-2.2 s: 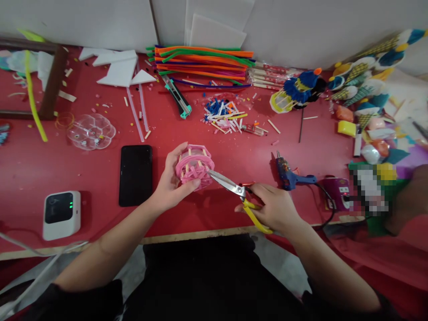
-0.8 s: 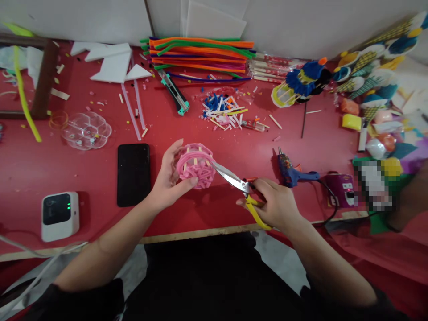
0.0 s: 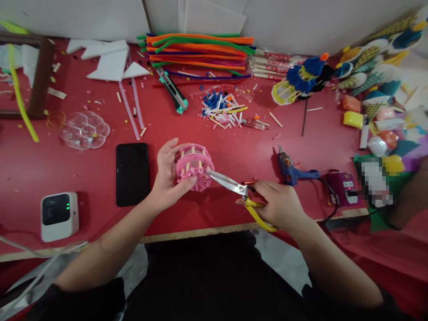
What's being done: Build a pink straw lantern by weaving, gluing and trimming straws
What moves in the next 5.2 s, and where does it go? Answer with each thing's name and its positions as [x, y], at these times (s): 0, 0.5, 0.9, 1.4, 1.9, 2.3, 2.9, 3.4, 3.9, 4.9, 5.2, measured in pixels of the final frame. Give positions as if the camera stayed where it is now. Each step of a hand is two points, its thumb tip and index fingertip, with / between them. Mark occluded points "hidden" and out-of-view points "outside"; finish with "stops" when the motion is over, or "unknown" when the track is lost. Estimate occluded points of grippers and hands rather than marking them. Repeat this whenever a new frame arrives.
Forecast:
left hand: [198, 184]/[180, 145] [197, 183]/[181, 151] [195, 181]/[176, 150] [199, 186]/[171, 144] unknown

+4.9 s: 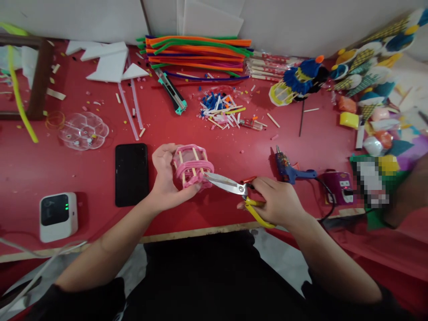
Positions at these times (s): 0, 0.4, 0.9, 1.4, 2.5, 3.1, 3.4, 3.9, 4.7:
pink straw lantern: [194, 167] [196, 172] [197, 174] [195, 173] [192, 159] [282, 153] [289, 153] [284, 149] [267, 149]
scissors with yellow and red handles: [245, 191] [245, 193] [246, 193] [248, 187] [245, 175] stops
left hand: [198, 188]/[175, 151] [205, 197]/[193, 157] [203, 198]/[192, 158] [197, 189]/[182, 151] [175, 164]/[176, 141] [223, 180]/[221, 151] [243, 153]/[249, 133] [244, 134]/[245, 107] [237, 129]/[232, 98]
right hand: [240, 198]/[250, 192] [241, 200]/[251, 192] [241, 199]/[253, 193] [243, 190]/[255, 195] [211, 166]/[205, 147] [272, 167]/[274, 161] [278, 168]/[280, 161] [277, 165]/[274, 158] [264, 164]/[264, 157]

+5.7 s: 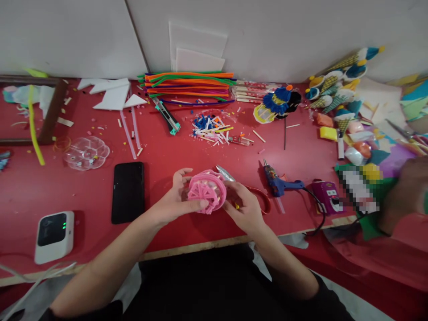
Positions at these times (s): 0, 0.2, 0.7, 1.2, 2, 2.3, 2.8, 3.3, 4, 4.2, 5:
pink straw lantern: [207, 192] [200, 193] [194, 183] [194, 188] [194, 188] [194, 187] [194, 185] [195, 182] stops
scissors with yellow and red handles: [237, 186] [237, 188] [245, 191] [250, 209] [246, 210] [246, 210] [245, 208] [241, 206] [241, 200] [238, 202] [242, 202]
left hand: [208, 201]/[194, 174] [202, 201]/[182, 174] [200, 207]/[177, 173] [200, 210]/[190, 171] [199, 215]/[192, 172] [199, 211]/[187, 169] [201, 206]/[183, 165] [202, 208]/[182, 163] [199, 199]/[185, 164] [200, 203]/[186, 162] [199, 203]/[182, 161]
right hand: [219, 201]/[217, 186] [233, 200]/[231, 187] [254, 205]/[253, 201] [243, 219]/[249, 208] [239, 219]/[249, 207] [238, 219]/[250, 208] [235, 217]/[249, 211] [231, 215]/[245, 211] [231, 209]/[241, 201] [229, 210]/[240, 204] [233, 207]/[242, 203]

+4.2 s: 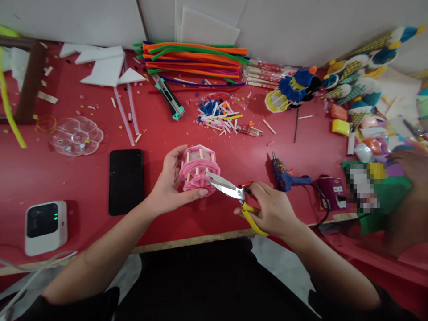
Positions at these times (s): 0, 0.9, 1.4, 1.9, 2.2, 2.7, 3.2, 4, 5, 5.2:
pink straw lantern: [199, 170] [199, 172] [199, 175] [201, 177] [202, 176] [201, 175] [203, 178] [203, 176] [204, 176] [213, 180]
left hand: [206, 196]/[191, 151] [205, 197]/[187, 150] [202, 203]/[197, 160] [205, 205]/[190, 152] [206, 203]/[195, 153] [201, 200]/[185, 146] [204, 201]/[195, 156] [207, 203]/[199, 160] [201, 193]/[198, 157] [203, 191]/[199, 160]
right hand: [236, 204]/[246, 198] [239, 201]/[247, 197] [237, 205]/[247, 196] [242, 202]/[250, 199] [241, 202]/[253, 203] [240, 203]/[253, 201] [238, 204]/[251, 197] [237, 205]/[255, 204] [239, 198]/[253, 202] [239, 197]/[252, 200]

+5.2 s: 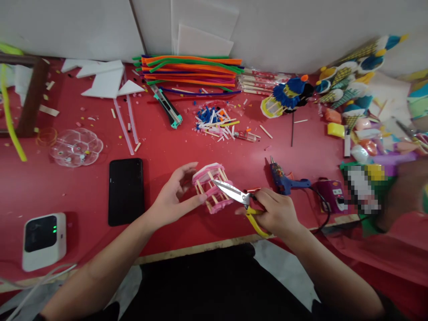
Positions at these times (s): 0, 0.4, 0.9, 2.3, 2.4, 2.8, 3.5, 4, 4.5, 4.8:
pink straw lantern: [213, 187] [215, 194] [207, 181] [206, 180] [207, 181] [198, 181] [195, 185] [197, 186] [196, 181] [202, 186]
scissors with yellow and red handles: [247, 200] [240, 193] [251, 194] [248, 200] [249, 200] [247, 197] [245, 203] [245, 204] [251, 184] [252, 180]
left hand: [203, 199]/[199, 168] [219, 223]/[203, 170] [206, 198]/[193, 171] [202, 198]/[194, 167] [203, 198]/[195, 167] [198, 193]/[193, 161] [202, 200]/[202, 162] [203, 196]/[202, 164] [190, 185]/[190, 160] [201, 194]/[201, 167]
right hand: [240, 203]/[252, 206] [236, 197]/[243, 199] [241, 206]/[253, 204] [240, 207]/[256, 209] [240, 205]/[257, 209] [241, 204]/[250, 198] [239, 214]/[249, 202] [237, 214]/[255, 208] [244, 192]/[256, 193] [253, 192]/[260, 190]

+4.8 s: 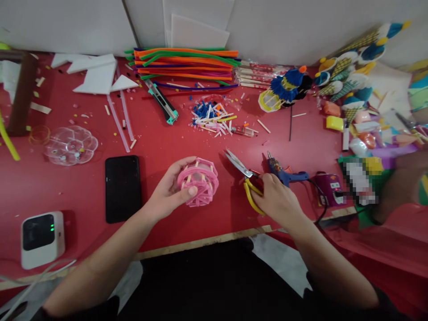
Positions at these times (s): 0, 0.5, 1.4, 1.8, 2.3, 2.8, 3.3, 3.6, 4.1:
pink straw lantern: [198, 182] [187, 171] [197, 180] [197, 182] [199, 196] [199, 200] stops
left hand: [197, 190]/[196, 163] [198, 190]/[189, 161] [204, 195]/[196, 167] [199, 188]/[196, 167] [193, 180]/[194, 182] [194, 183]/[193, 190] [197, 187]/[195, 195] [198, 187]/[195, 196] [193, 184]/[191, 187]
right hand: [250, 188]/[257, 185] [198, 192]/[194, 182] [208, 173]/[208, 168] [207, 179]/[204, 169] [202, 179]/[204, 180] [200, 186]/[202, 189] [200, 190]/[203, 192] [201, 190]/[202, 191] [204, 183]/[203, 187]

